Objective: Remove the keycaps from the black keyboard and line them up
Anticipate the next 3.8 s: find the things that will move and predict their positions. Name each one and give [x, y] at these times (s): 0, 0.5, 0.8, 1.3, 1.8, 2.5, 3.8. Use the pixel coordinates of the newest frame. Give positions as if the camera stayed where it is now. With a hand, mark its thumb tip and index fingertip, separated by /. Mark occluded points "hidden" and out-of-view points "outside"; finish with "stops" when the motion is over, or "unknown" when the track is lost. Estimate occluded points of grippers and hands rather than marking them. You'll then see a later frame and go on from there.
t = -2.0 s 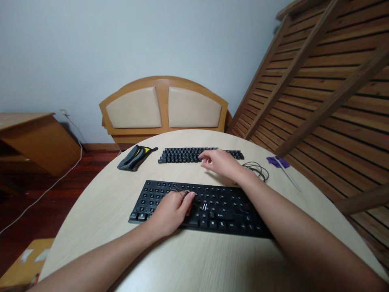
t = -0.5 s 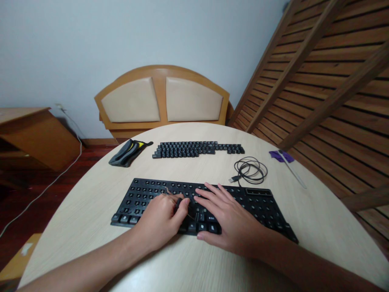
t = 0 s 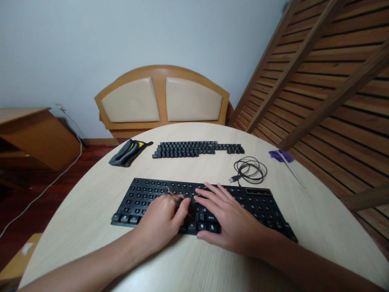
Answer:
wide black keycap: hidden hidden hidden [198, 178] [207, 164] [201, 217] [199, 211]
left hand: [188, 199]/[182, 221] [192, 201]/[183, 224] [189, 198]/[183, 221] [190, 199]/[185, 221] [192, 201]/[187, 222] [189, 195]/[184, 217] [187, 190]/[184, 212]
right hand: [200, 238]/[193, 199] [199, 237]/[193, 199] [200, 231]/[195, 206] [202, 221]/[199, 216] [201, 221]/[198, 217] [201, 221]/[200, 216] [202, 214]/[197, 211]

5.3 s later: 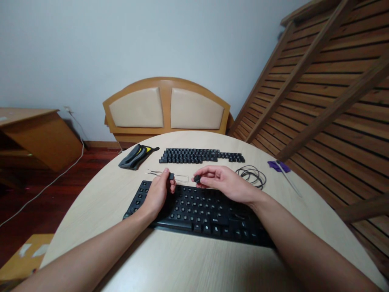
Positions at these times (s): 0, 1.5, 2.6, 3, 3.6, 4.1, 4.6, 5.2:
wire keycap puller: [170, 176] [172, 177] [172, 177] [173, 177] [183, 187] [188, 205] [190, 208] [192, 214]
left hand: [171, 167]/[174, 184] [174, 169]/[176, 187] [176, 168]/[177, 188] [176, 169]/[178, 190] [188, 182]/[186, 201] [197, 201]/[191, 222] [198, 204]/[190, 222] [200, 211]/[197, 227]
right hand: [198, 181]/[193, 178] [209, 175]/[209, 169] [209, 163]/[205, 160] [208, 163]/[204, 160] [210, 201]/[206, 192] [210, 247]/[201, 210] [209, 250]/[201, 217] [209, 246]/[202, 223]

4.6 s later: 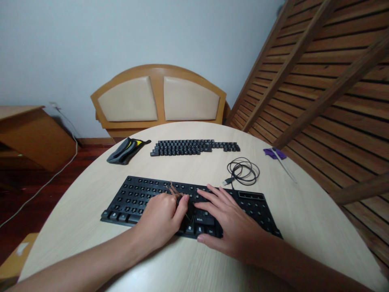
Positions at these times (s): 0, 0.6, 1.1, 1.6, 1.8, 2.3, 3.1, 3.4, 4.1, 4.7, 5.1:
black keyboard: [191, 206] [192, 206] [194, 207] [191, 208] [191, 208] [191, 208] [191, 208] [191, 208] [191, 208] [172, 215] [171, 216]
wire keycap puller: [181, 200] [183, 206] [184, 203] [176, 192] [178, 193] [183, 195] [185, 196] [184, 195] [184, 195] [172, 188] [186, 205]
black Enter keycap: [204, 217] [204, 217] [204, 219] [203, 205] [207, 197] [213, 184] [207, 152] stops
left hand: [188, 196]/[182, 214] [191, 203]/[189, 219] [191, 198]/[183, 223] [184, 185]/[181, 209] [185, 185]/[186, 206] [190, 191]/[196, 196] [190, 192]/[196, 194] [190, 192]/[197, 197] [190, 191]/[196, 195] [180, 184]/[176, 200] [193, 202]/[187, 225]
right hand: [200, 241]/[193, 208] [201, 237]/[194, 215] [201, 224]/[199, 219] [205, 206]/[201, 202] [210, 195]/[204, 198] [214, 187]/[211, 181] [209, 154]/[206, 153] [207, 154]/[204, 152] [217, 164]/[216, 160] [237, 237]/[221, 190] [236, 269]/[214, 194]

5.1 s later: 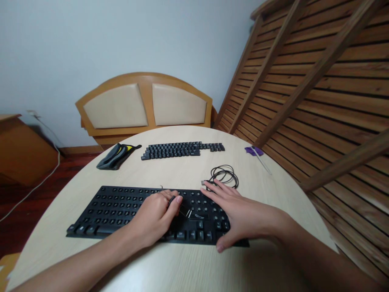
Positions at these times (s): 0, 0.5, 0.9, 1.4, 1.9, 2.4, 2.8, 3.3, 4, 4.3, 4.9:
black keyboard: [163, 213] [159, 214] [159, 214] [159, 214] [159, 214] [158, 215] [158, 215] [158, 215] [158, 215] [158, 215] [154, 210]
wire keycap puller: [176, 200] [179, 209] [181, 210] [181, 209] [180, 205] [176, 198] [178, 199] [179, 199] [179, 199] [179, 199] [174, 194]
small black keycap: hidden hidden hidden hidden [195, 226] [195, 216] [206, 174] [206, 151] stops
left hand: [182, 196]/[177, 217] [185, 203]/[180, 221] [188, 207]/[189, 218] [189, 207]/[184, 221] [190, 204]/[178, 229] [185, 196]/[175, 223] [186, 197]/[188, 207] [186, 196]/[189, 207] [186, 197]/[188, 207] [186, 195]/[188, 207] [182, 191]/[184, 200]
right hand: [221, 251]/[201, 189] [204, 253]/[191, 197] [197, 240]/[193, 223] [193, 234]/[191, 232] [196, 233]/[193, 230] [199, 219]/[197, 214] [207, 175]/[206, 173] [207, 155]/[207, 153] [208, 153]/[207, 151] [218, 154]/[215, 148] [209, 183]/[206, 179]

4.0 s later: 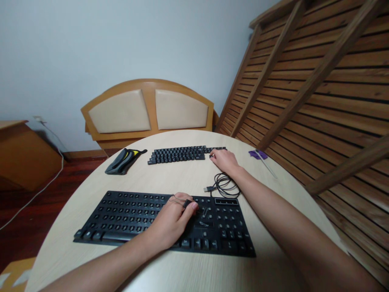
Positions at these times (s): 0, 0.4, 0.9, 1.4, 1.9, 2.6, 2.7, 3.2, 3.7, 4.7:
black keyboard: [168, 220] [168, 220] [165, 215] [163, 215] [149, 218] stops
wire keycap puller: [188, 204] [188, 203] [183, 199] [187, 204] [179, 201] [189, 211] [189, 209] [188, 206] stops
left hand: [195, 201]/[198, 211] [196, 200]/[197, 212] [191, 195]/[193, 205] [194, 201]/[198, 204] [187, 198]/[183, 206] [198, 210]/[193, 222] [197, 209]/[192, 224] [197, 206]/[191, 226] [196, 205]/[195, 218] [196, 205]/[196, 208]
right hand: [212, 157]/[212, 155] [223, 158]/[220, 152] [216, 188]/[212, 183] [227, 261]/[205, 197] [209, 259]/[191, 205] [205, 262]/[190, 206] [204, 261]/[190, 205] [208, 261]/[200, 228] [203, 246]/[200, 224] [205, 244]/[202, 229]

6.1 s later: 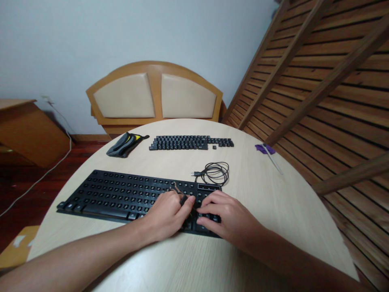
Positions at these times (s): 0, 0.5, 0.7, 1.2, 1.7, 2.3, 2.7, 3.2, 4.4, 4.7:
small black keycap: [197, 216] [199, 214] [200, 211] [224, 170] [226, 145] stops
left hand: [193, 197]/[182, 217] [193, 191]/[182, 219] [192, 190]/[182, 214] [193, 191]/[187, 207] [194, 191]/[190, 204] [194, 191]/[190, 205] [195, 190]/[191, 204] [194, 190]/[191, 205] [193, 191]/[190, 204] [193, 190]/[187, 207]
right hand: [198, 221]/[195, 214] [200, 218]/[198, 214] [202, 214]/[199, 210] [225, 172]/[224, 170] [226, 148]/[225, 146] [223, 150]/[221, 147] [223, 150]/[222, 146] [222, 149]/[220, 144] [209, 210]/[200, 183] [216, 245]/[200, 189]

